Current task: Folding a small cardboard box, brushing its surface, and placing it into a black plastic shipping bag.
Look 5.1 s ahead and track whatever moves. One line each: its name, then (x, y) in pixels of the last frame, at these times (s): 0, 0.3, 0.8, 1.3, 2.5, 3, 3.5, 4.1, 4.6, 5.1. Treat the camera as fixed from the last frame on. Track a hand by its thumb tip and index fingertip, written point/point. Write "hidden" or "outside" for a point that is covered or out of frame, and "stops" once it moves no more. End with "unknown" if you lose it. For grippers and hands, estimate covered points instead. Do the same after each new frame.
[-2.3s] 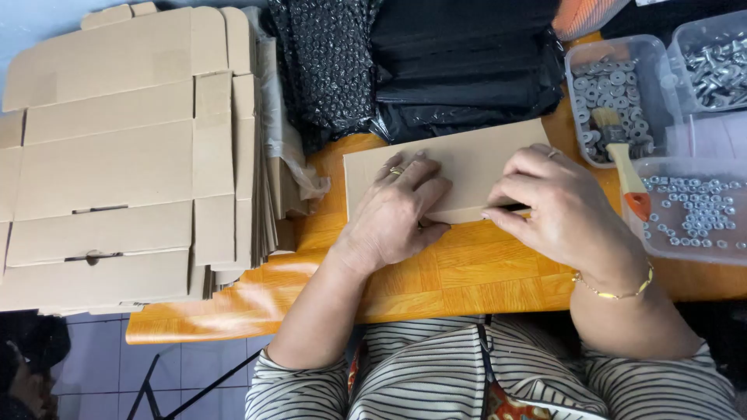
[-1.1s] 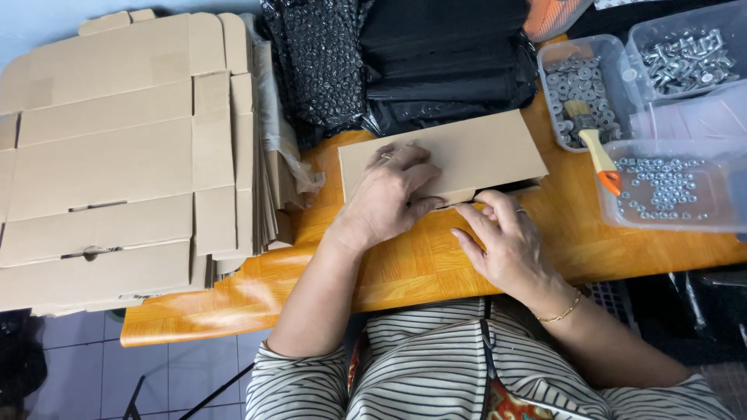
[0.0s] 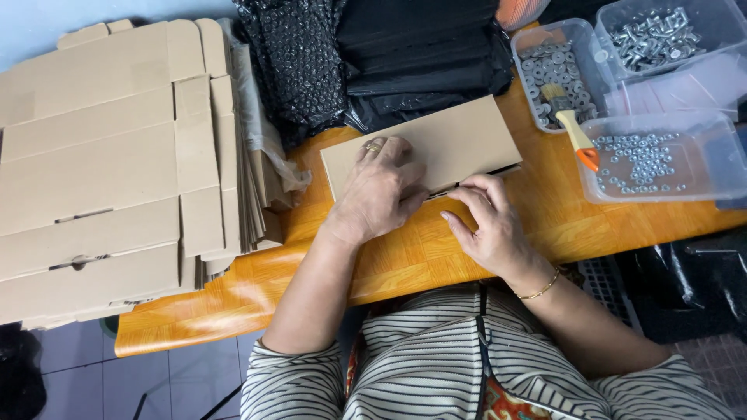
left hand: (420, 196)/(416, 181) (417, 193)/(417, 165) (415, 199)/(416, 170) (420, 198)/(419, 176) (422, 230)/(421, 209) (427, 226)/(418, 211) (430, 228)/(423, 207) (428, 230)/(426, 209) (411, 221)/(400, 206) (407, 202)/(402, 198)
right hand: (444, 212)/(450, 193) (445, 211)/(450, 190) (452, 204)/(461, 182) (460, 195)/(464, 183) (458, 180)/(464, 183) (455, 182)/(463, 184) stops

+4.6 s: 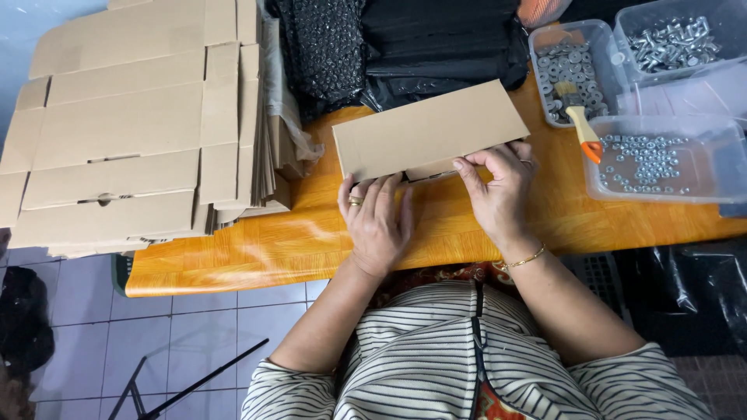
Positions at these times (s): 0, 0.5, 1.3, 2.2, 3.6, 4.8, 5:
left hand: (411, 191)/(402, 176) (410, 174)/(405, 170) (407, 176)/(407, 174) (409, 180)/(412, 179) (407, 182)/(412, 176) (417, 184)/(394, 107) (419, 185)/(394, 111)
right hand: (454, 159)/(466, 165) (452, 160)/(464, 164) (428, 186)/(424, 173) (422, 189)/(422, 180) (452, 167)/(457, 167) (457, 167)/(464, 166) (456, 175)/(466, 175)

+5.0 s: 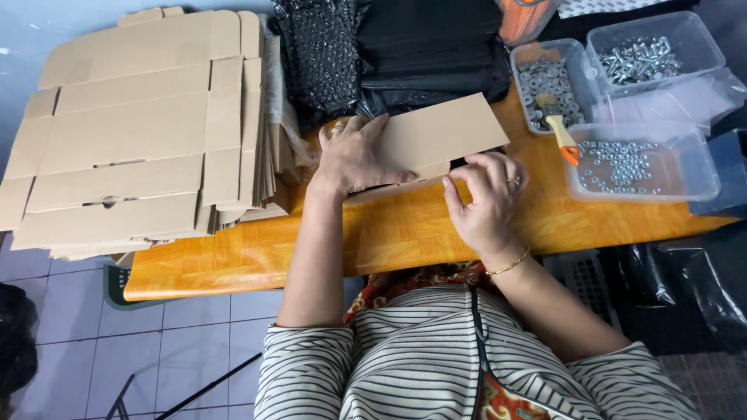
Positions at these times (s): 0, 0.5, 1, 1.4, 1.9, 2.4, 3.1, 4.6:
left hand: (411, 187)/(386, 119) (415, 182)/(388, 115) (416, 184)/(409, 126) (419, 183)/(416, 128) (424, 184)/(419, 134) (424, 180)/(416, 133) (426, 177)/(413, 139) (430, 180)/(433, 130)
right hand: (446, 177)/(455, 177) (443, 181)/(440, 174) stops

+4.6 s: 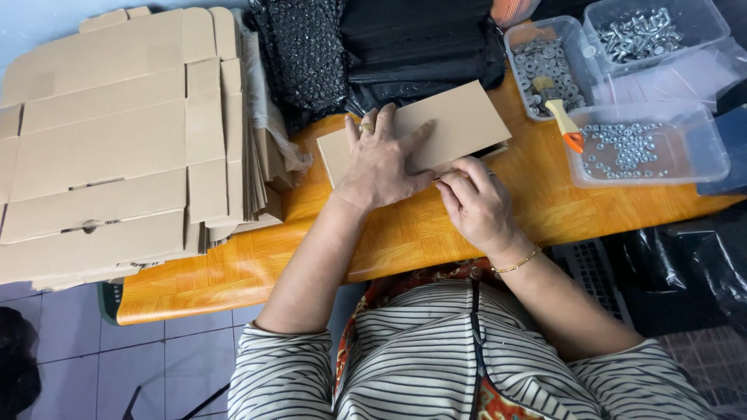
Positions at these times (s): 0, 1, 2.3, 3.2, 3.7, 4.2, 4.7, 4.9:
left hand: (430, 179)/(430, 126) (432, 181)/(431, 135) (443, 179)/(438, 136) (442, 170)/(436, 137) (393, 196)/(392, 160) (395, 186)/(397, 160) (398, 177)/(397, 165) (390, 185)/(393, 165)
right hand: (437, 182)/(441, 177) (445, 179)/(440, 177) (447, 176)/(454, 164) (457, 168)/(457, 161) (443, 178)/(444, 171) (423, 189)/(417, 177) (414, 184)/(418, 180) (413, 185)/(418, 182)

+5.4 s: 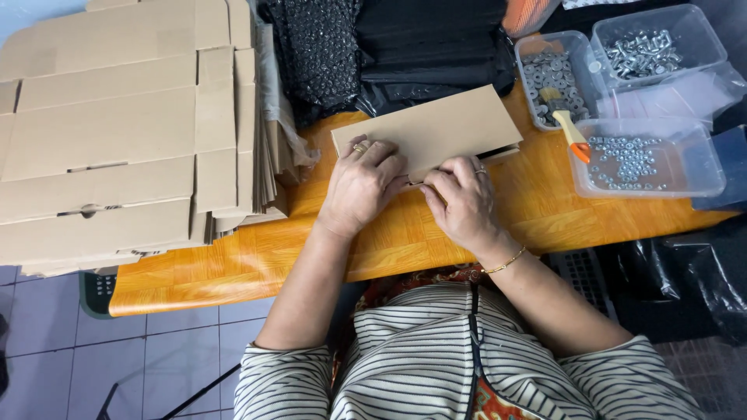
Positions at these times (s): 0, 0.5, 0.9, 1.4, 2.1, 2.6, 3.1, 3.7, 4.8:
left hand: (406, 180)/(400, 163) (408, 177)/(399, 164) (409, 182)/(403, 166) (409, 182)/(401, 171) (409, 180)/(397, 172) (410, 183)/(396, 175) (409, 181)/(396, 173) (409, 182)/(398, 171) (420, 189)/(408, 177)

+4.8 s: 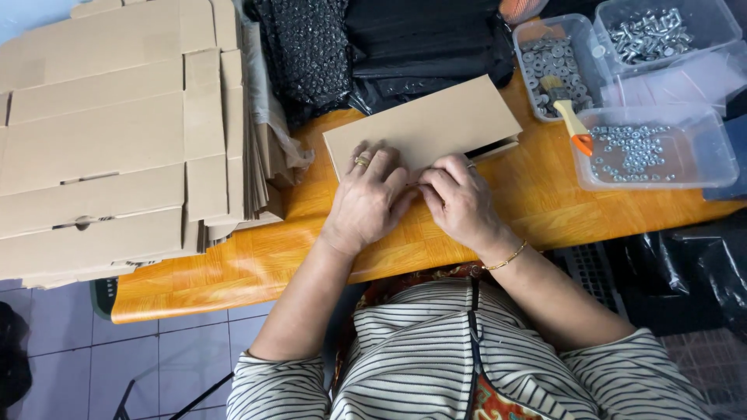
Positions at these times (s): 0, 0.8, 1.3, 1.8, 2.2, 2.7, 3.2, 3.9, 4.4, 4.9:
small brown cardboard box: (423, 133) (420, 133) (421, 138) (424, 138) (421, 140) (424, 134) (426, 137) (422, 144) (422, 142) (418, 151)
brush with cream and orange handle: (568, 115) (568, 115) (568, 115) (568, 115) (568, 115) (568, 115) (568, 115) (568, 115) (568, 115) (618, 89)
left hand: (415, 190)/(402, 179) (411, 180)/(403, 178) (413, 178)/(406, 180) (427, 179)/(421, 181) (405, 166)/(394, 154) (416, 164)/(403, 125) (413, 186)/(419, 140) (399, 164)/(398, 158) (381, 156)/(384, 151) (318, 125)/(316, 116)
right hand: (419, 184)/(421, 181) (429, 177)/(430, 161) (425, 176)/(423, 166) (445, 173)/(441, 166) (473, 143)/(478, 122) (426, 178)/(446, 126) (404, 173)/(411, 132) (407, 180)/(418, 134) (550, 161)/(573, 114) (626, 86)/(639, 80)

